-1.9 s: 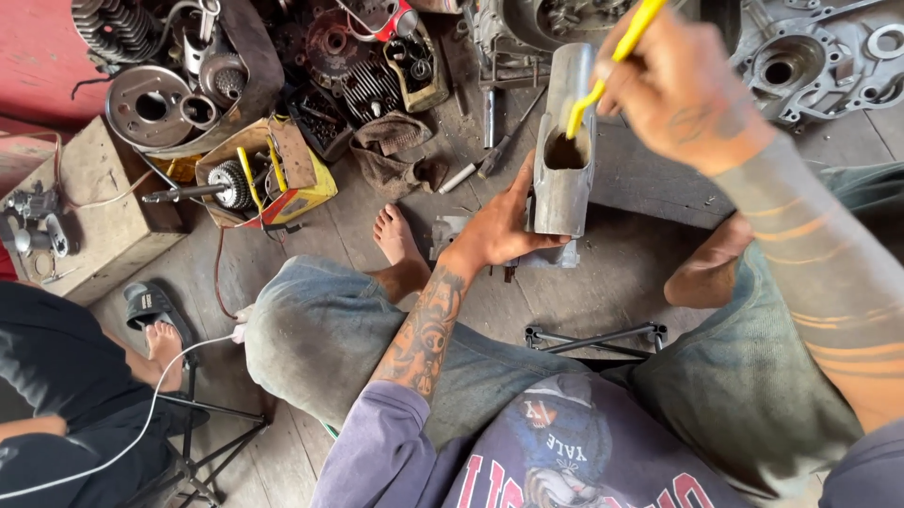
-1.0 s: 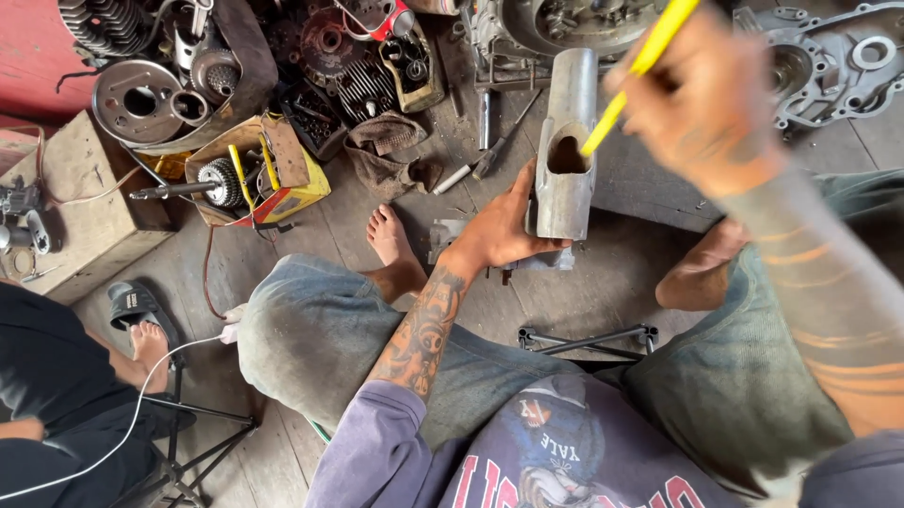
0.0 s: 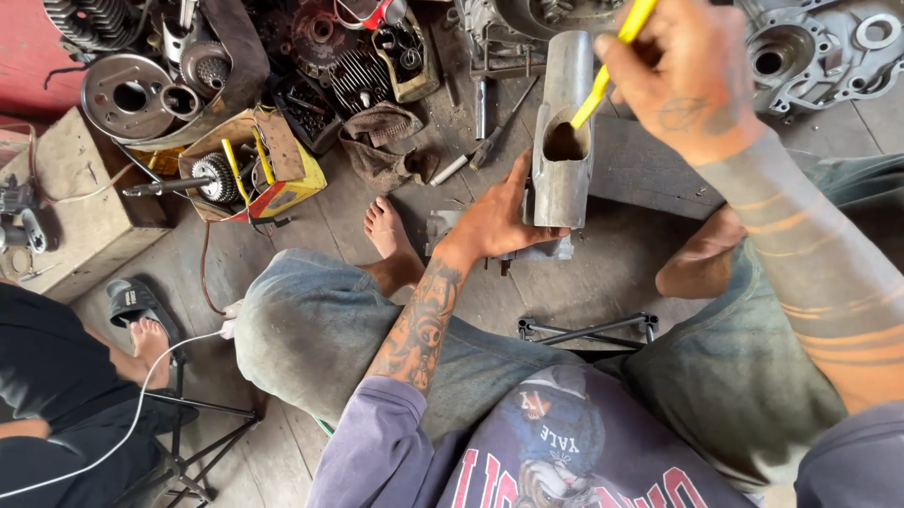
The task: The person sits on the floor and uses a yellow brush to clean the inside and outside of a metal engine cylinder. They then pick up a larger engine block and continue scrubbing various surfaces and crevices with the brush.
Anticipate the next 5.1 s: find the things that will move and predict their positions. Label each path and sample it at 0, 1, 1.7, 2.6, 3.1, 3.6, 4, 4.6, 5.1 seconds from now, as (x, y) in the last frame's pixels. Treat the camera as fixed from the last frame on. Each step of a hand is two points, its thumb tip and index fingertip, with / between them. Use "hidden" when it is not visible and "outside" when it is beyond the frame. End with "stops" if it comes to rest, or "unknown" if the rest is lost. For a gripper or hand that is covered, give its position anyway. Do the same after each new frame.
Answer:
yellow-handled brush: (614, 56) (569, 90) (567, 98) (692, 65) (706, 58) (707, 72) (729, 71) (742, 109) (680, 110)
aluminium engine casing with tubular arm: (554, 169) (547, 173) (546, 175) (552, 215) (570, 276) (550, 263) (525, 250) (516, 200) (552, 212)
left hand: (566, 237)/(533, 141) (576, 237)/(531, 145) (580, 239)/(517, 147) (588, 214)/(565, 174) (625, 307)/(599, 267) (583, 265)/(554, 241) (539, 254)/(513, 233) (547, 199)/(502, 175) (668, 196)/(620, 175)
right hand: (601, 34)/(619, 46) (546, 116)/(563, 97) (554, 125)/(565, 114) (676, 59)/(675, 61) (699, 37)/(698, 45) (709, 30)/(712, 47) (750, 22)/(730, 47) (736, 69)/(723, 114) (626, 158)/(673, 138)

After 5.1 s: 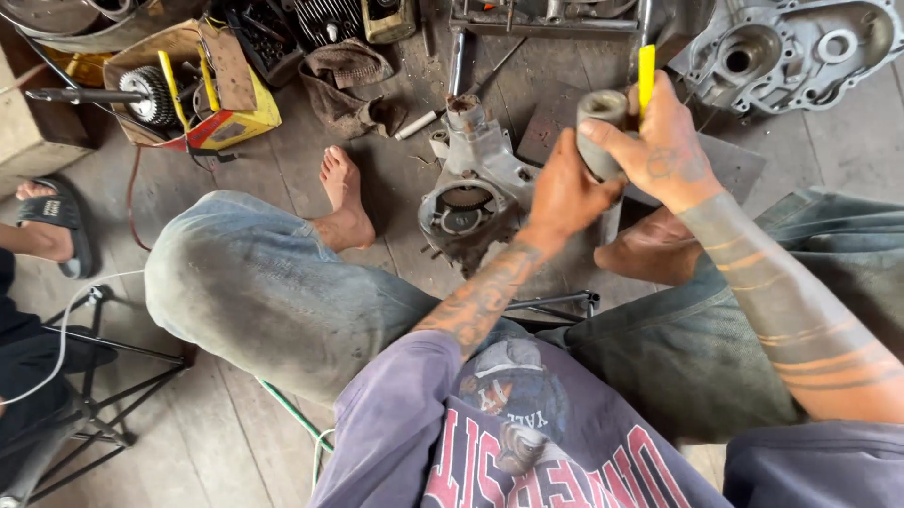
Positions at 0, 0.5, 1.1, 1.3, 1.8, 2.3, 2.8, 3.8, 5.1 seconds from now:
yellow-handled brush: (647, 85) (673, 87) (674, 107) (675, 88) (627, 35) (635, 94) (657, 170) (638, 227) (669, 210)
aluminium engine casing with tubular arm: (511, 176) (530, 168) (550, 166) (543, 165) (516, 178) (510, 217) (505, 244) (511, 238) (524, 219)
low dark wooden stool: (643, 158) (643, 158) (643, 158) (643, 158) (643, 158) (643, 158) (643, 158) (643, 158) (660, 135)
left hand: (624, 174)/(582, 148) (652, 154)/(608, 112) (493, 139)/(456, 122) (440, 175)/(430, 197) (449, 188)/(449, 198) (451, 205)/(423, 213) (446, 236)/(417, 215) (479, 187)/(452, 187) (489, 179)/(459, 170)
right hand: (590, 127)/(637, 114) (608, 132)/(658, 107) (621, 138)/(654, 106) (622, 116)/(665, 93) (577, 74)/(622, 58) (590, 109)/(625, 104) (618, 149)/(656, 155) (621, 206)/(641, 225) (691, 187)/(681, 196)

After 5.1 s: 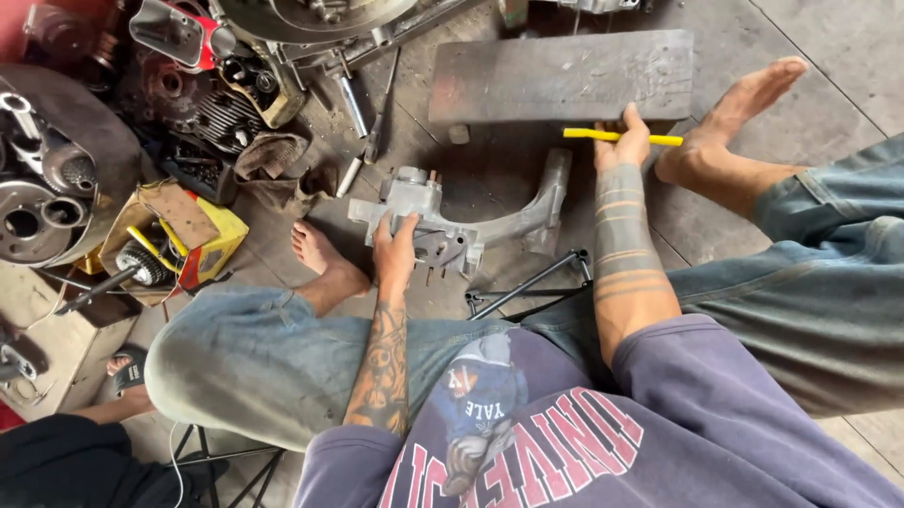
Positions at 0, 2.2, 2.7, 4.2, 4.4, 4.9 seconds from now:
yellow-handled brush: (621, 137) outside (470, 222) (430, 163) (429, 169) (448, 185)
aluminium engine casing with tubular arm: (469, 229) (472, 229) (440, 237) (424, 206) (424, 208) (429, 216)
low dark wooden stool: (562, 80) (785, 19) stops
left hand: (413, 215)/(392, 214) (444, 238)/(408, 210) (419, 215)/(411, 211) (394, 198)/(390, 204) (394, 201)/(388, 206) (433, 210)/(411, 205)
right hand: (630, 105)/(628, 116) (637, 10)/(637, 9) (453, 251)/(474, 208) (430, 188)/(434, 163) (431, 192)/(437, 169) (443, 215)/(455, 187)

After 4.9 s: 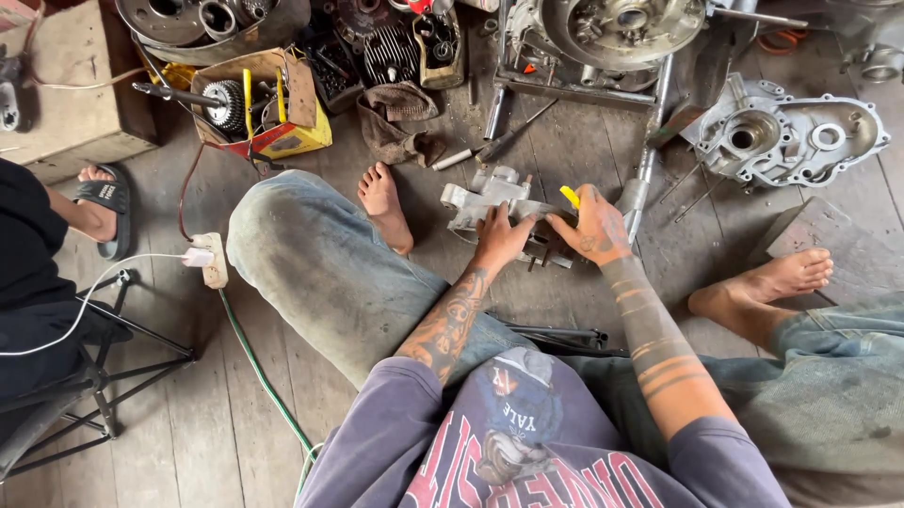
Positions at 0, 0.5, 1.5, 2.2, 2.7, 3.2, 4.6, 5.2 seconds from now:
yellow-handled brush: (573, 199) (646, 203) (609, 208) (614, 216) (601, 217) (617, 205) (639, 194) (651, 207)
aluminium engine casing with tubular arm: (530, 216) (559, 224) (547, 218) (549, 219) (547, 219) (546, 226) (547, 232) (538, 222)
left hand: (535, 214)/(506, 204) (527, 241)/(531, 215) (509, 241)/(520, 200) (498, 231)/(518, 197) (503, 238)/(517, 196) (495, 245)/(508, 209) (499, 247)/(521, 219) (491, 244)/(498, 212)
right hand: (551, 219)/(577, 203) (633, 182)/(643, 200) (639, 199)/(650, 212) (628, 214)/(644, 224) (620, 210)/(631, 213) (626, 205)/(641, 204) (656, 197)/(673, 213) (678, 187)/(682, 208)

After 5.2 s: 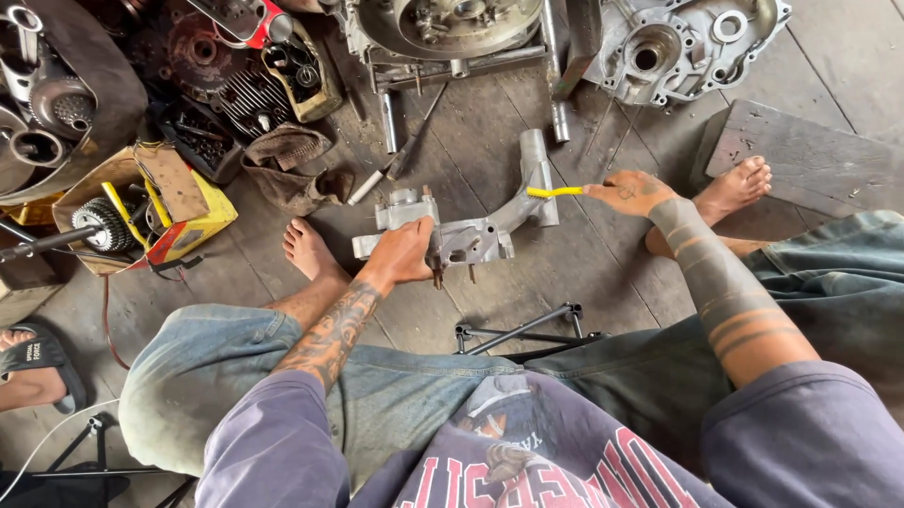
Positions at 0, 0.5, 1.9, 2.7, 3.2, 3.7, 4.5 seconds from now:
yellow-handled brush: (568, 190) (574, 153) (504, 193) (503, 176) (484, 203) (494, 191) (510, 145)
aluminium engine casing with tubular arm: (469, 233) (466, 191) (473, 179) (469, 180) (467, 185) (438, 202) (446, 190)
left hand: (431, 273)/(426, 238) (442, 230)/(428, 194) (457, 218)/(447, 173) (454, 222)/(444, 167) (428, 232)/(418, 176) (387, 213)/(353, 156) (402, 233)/(370, 203)
right hand: (584, 169)/(600, 176) (598, 166)/(613, 183) (518, 251)/(518, 195) (521, 242)/(518, 182) (519, 253)/(505, 197) (529, 212)/(499, 179) (507, 194)/(539, 189)

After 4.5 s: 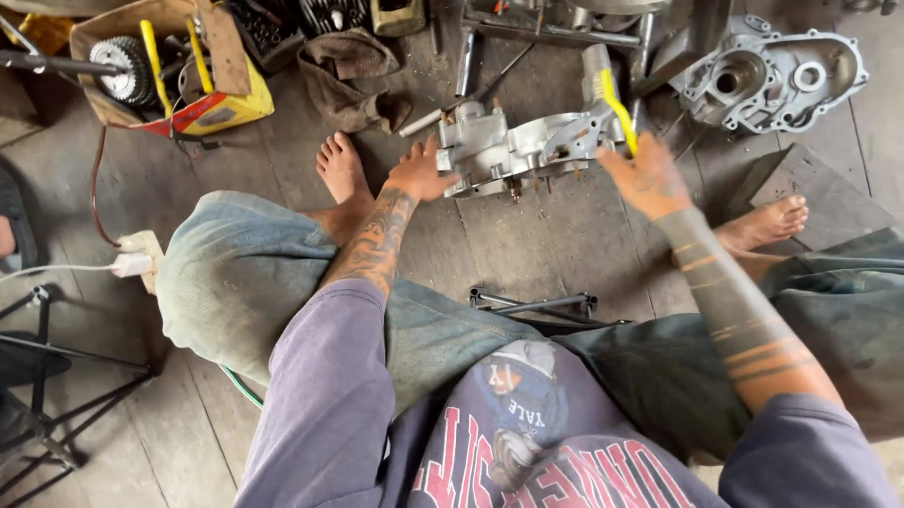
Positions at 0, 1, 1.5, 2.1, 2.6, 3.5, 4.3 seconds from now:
yellow-handled brush: (619, 110) (682, 123) (663, 104) (653, 91) (614, 147) (684, 148) (545, 63)
aluminium engine casing with tubular arm: (530, 141) (555, 170) (563, 180) (578, 186) (570, 189) (584, 188) (544, 146)
left hand: (463, 175)/(435, 137) (468, 227)/(466, 201) (511, 281)/(501, 253) (548, 289)/(534, 263) (486, 136)/(487, 108) (501, 121)/(491, 86) (462, 212)/(425, 212)
right hand: (600, 158)/(627, 164) (622, 163)/(659, 168) (611, 152)/(643, 147) (613, 146)/(643, 141) (583, 205)/(639, 165) (643, 172)/(654, 184) (551, 95)/(580, 95)

